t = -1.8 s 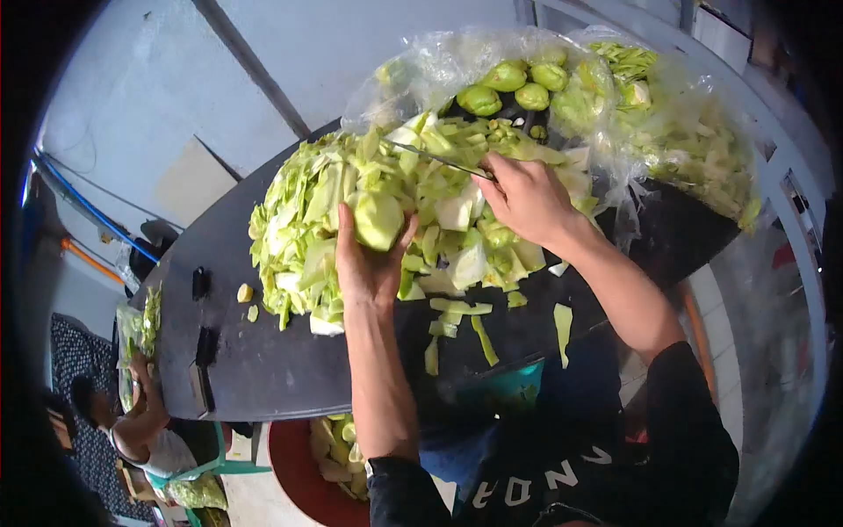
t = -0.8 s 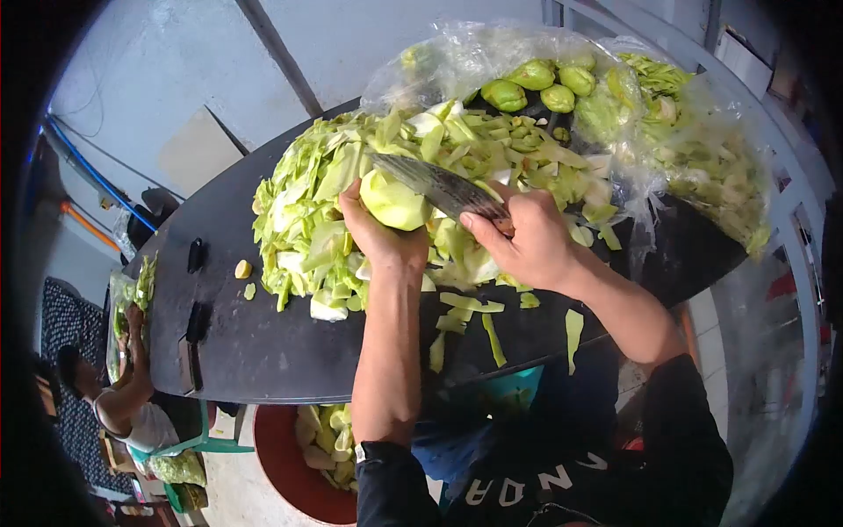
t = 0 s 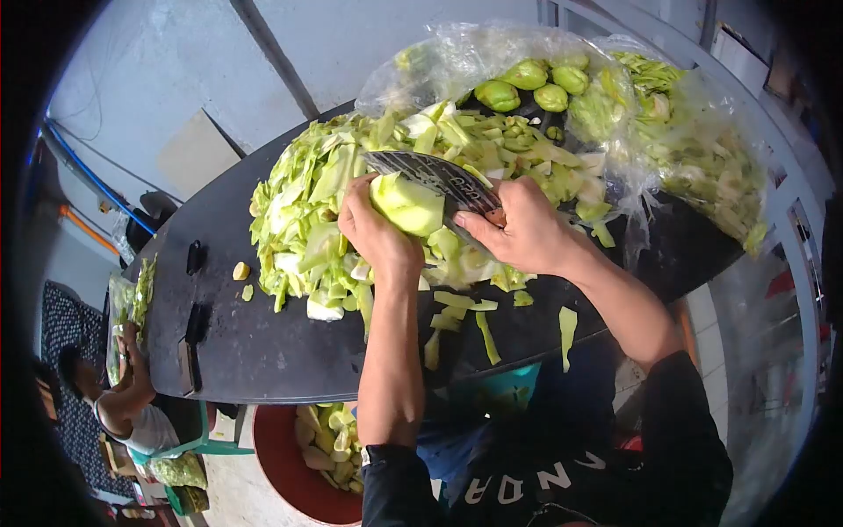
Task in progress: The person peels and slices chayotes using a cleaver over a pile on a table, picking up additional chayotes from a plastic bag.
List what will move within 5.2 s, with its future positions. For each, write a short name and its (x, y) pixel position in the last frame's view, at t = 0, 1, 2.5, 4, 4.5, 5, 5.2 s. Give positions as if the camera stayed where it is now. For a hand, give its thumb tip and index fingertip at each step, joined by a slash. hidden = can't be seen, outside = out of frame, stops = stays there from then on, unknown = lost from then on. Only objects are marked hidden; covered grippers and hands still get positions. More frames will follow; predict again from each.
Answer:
cleaver with wooden handle: (441, 180) (468, 176) (489, 151) (459, 207) (458, 208) (465, 191) (473, 180)
peeled chayote: (407, 204) (431, 198) (426, 193) (384, 199) (383, 203) (424, 210) (443, 211)
peeled chayote half: hidden hidden (431, 163) (456, 259) stops
left hand: (357, 181)/(379, 172) (409, 195)/(411, 161) (396, 182)/(389, 177) (345, 196)/(368, 167) (334, 189)/(364, 159) (385, 183)/(419, 164) (405, 184)/(444, 167)
right hand: (462, 221)/(472, 212) (459, 239)/(467, 227) (476, 160)/(493, 164) (469, 218)/(486, 223) (469, 218)/(493, 224) (470, 203)/(490, 215) (478, 192)/(495, 203)

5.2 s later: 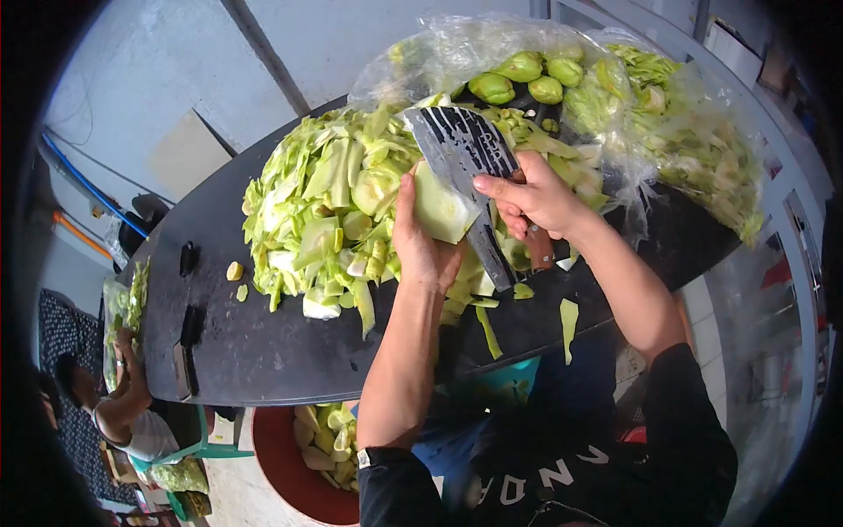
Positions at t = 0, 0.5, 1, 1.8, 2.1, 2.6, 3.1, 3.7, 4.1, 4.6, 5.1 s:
cleaver with wooden handle: (472, 171) (473, 174) (391, 265) (380, 224) (400, 191) (485, 130) (499, 120) (527, 120) (534, 123) (531, 126) (536, 118)
peeled chayote: (441, 203) (421, 203) (340, 218) (378, 197) (380, 202) (382, 204) (286, 441) hidden hidden hidden hidden
left hand: (403, 176)/(441, 158) (378, 178)/(413, 156) (291, 238)/(299, 190) (358, 209)/(342, 167) (338, 197)/(346, 156) (341, 198)/(374, 171) (260, 441)/(261, 425) (339, 312)/(308, 277) (431, 173)/(438, 113) (437, 185)/(481, 135) (436, 195)/(463, 152)
right hand: (478, 183)/(495, 195) (488, 181)/(505, 189) (444, 285)/(445, 273) (447, 263)/(441, 240) (440, 222)/(441, 207) (499, 148)/(519, 152) (518, 161)/(519, 125) (537, 165)/(495, 115) (536, 165)/(491, 130) (527, 173)/(496, 154) (538, 160)/(521, 144)

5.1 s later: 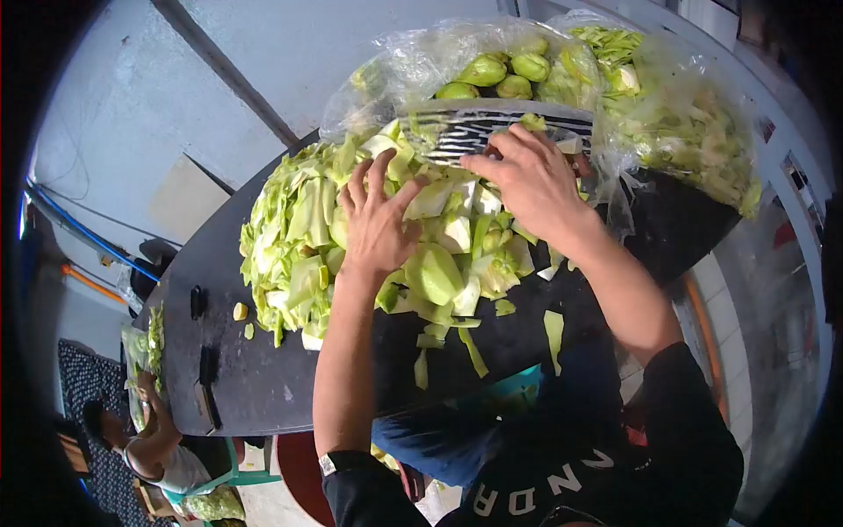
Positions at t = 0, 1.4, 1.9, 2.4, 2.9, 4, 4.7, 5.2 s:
cleaver with wooden handle: (487, 132) (480, 125) (459, 132) (464, 132) (462, 121) (486, 118) (418, 208) (422, 207)
peeled chayote half: (435, 273) (435, 273) (435, 265) (416, 257) (438, 211) (399, 193) (360, 208) (357, 208)
left hand: (403, 225)/(422, 179) (384, 236)/(378, 189) (465, 279)/(430, 240) (427, 260)/(409, 226) (462, 220)/(432, 178) (366, 185)/(401, 168) (317, 204)/(350, 174) (315, 215)/(341, 173)
right hand: (495, 176)/(476, 163) (491, 176)/(468, 160) (484, 185)/(453, 170) (486, 183)/(452, 168) (484, 164)/(458, 148) (519, 105)/(511, 106) (448, 195)/(448, 197) (448, 194)/(456, 198)

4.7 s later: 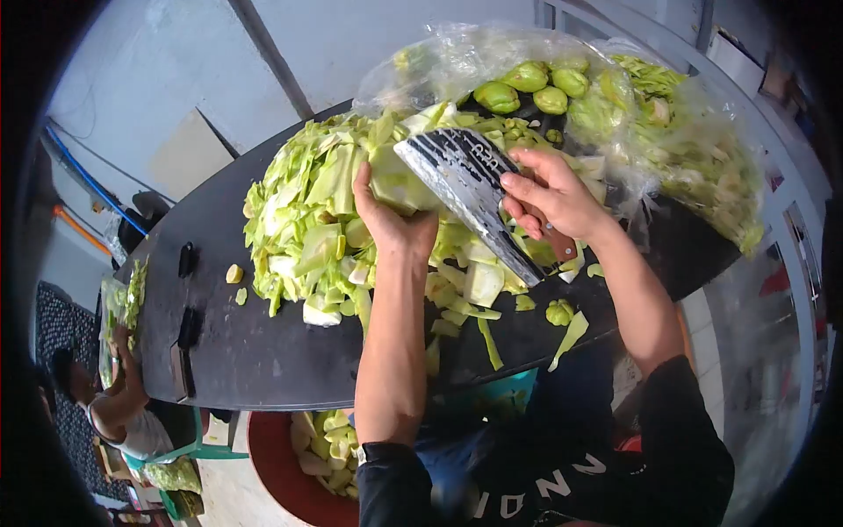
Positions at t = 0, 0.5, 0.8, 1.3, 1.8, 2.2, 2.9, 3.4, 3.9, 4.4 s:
cleaver with wooden handle: (470, 187) (473, 187) (474, 180) (483, 160) (460, 177) (403, 239) (417, 186) (455, 170) (482, 152) (479, 177)
peeled chayote half: (400, 179) (399, 179) (406, 182) (458, 196) (410, 177) (376, 195) (417, 197) (420, 184) (436, 188) (417, 191)
left hand: (359, 165)/(396, 143) (358, 175)/(388, 140) (363, 175)/(394, 143) (417, 184)/(452, 158) (354, 172)/(389, 144) (323, 204)/(353, 171) (383, 178)/(397, 156) (423, 198)/(412, 140) (406, 175)/(419, 147) (368, 160)/(411, 140)
right hand: (504, 180)/(501, 182) (503, 180)/(507, 185) (505, 176)/(514, 181) (506, 165)/(510, 173) (493, 196)/(499, 191) (452, 263)/(433, 243) (468, 223)/(464, 203) (486, 191)/(500, 189) (505, 169)/(521, 168) (502, 182)/(510, 182)

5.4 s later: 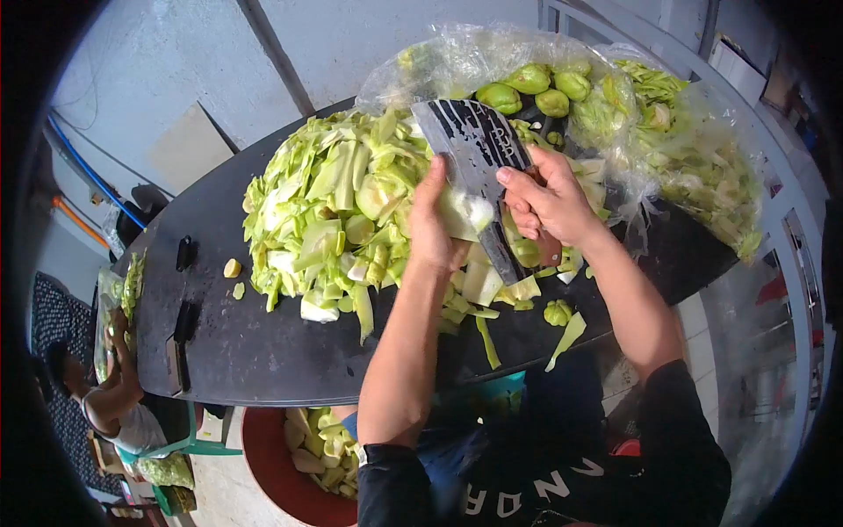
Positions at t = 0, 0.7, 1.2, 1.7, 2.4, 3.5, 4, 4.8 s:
cleaver with wooden handle: (479, 165) (486, 164) (489, 157) (470, 155) (403, 231) (494, 145) (541, 125) (506, 161)
peeled chayote half: (461, 211) (436, 191) (462, 199) (408, 183) (377, 189) (413, 185) (244, 424) hidden
left hand: (426, 154)/(470, 147) (371, 157)/(436, 140) (400, 160)/(464, 150) (338, 182)/(384, 149) (322, 208)/(347, 164) (358, 165)/(403, 141) (226, 438)/(222, 407) (469, 199)/(453, 161)
right hand: (502, 174)/(510, 177) (509, 172)/(513, 170) (504, 169)/(515, 174) (491, 188)/(507, 190) (459, 260)/(453, 240) (516, 168)/(526, 164) (548, 156)/(553, 170) (517, 179)/(547, 197)

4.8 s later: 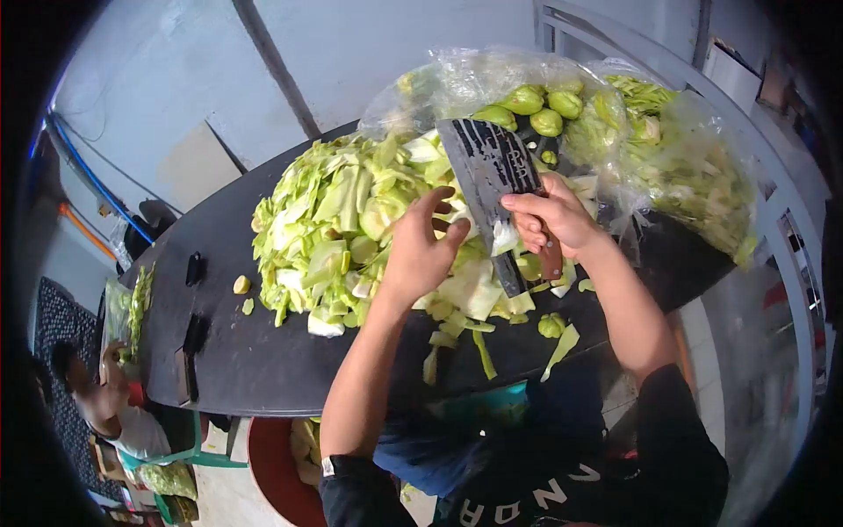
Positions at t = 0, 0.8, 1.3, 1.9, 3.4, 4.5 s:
cleaver with wooden handle: (494, 184) (511, 169) (569, 126) (622, 129) (607, 135) (653, 123)
left hand: (463, 220)/(448, 185) (499, 242)/(466, 192) (449, 210)/(433, 179) (533, 298)/(545, 276) (477, 356)/(493, 328) (494, 183)/(501, 153)
right hand: (505, 201)/(533, 216) (519, 177)/(536, 200) (575, 130)/(584, 153) (628, 119)/(631, 139) (614, 125)/(618, 148) (661, 120)/(661, 139)

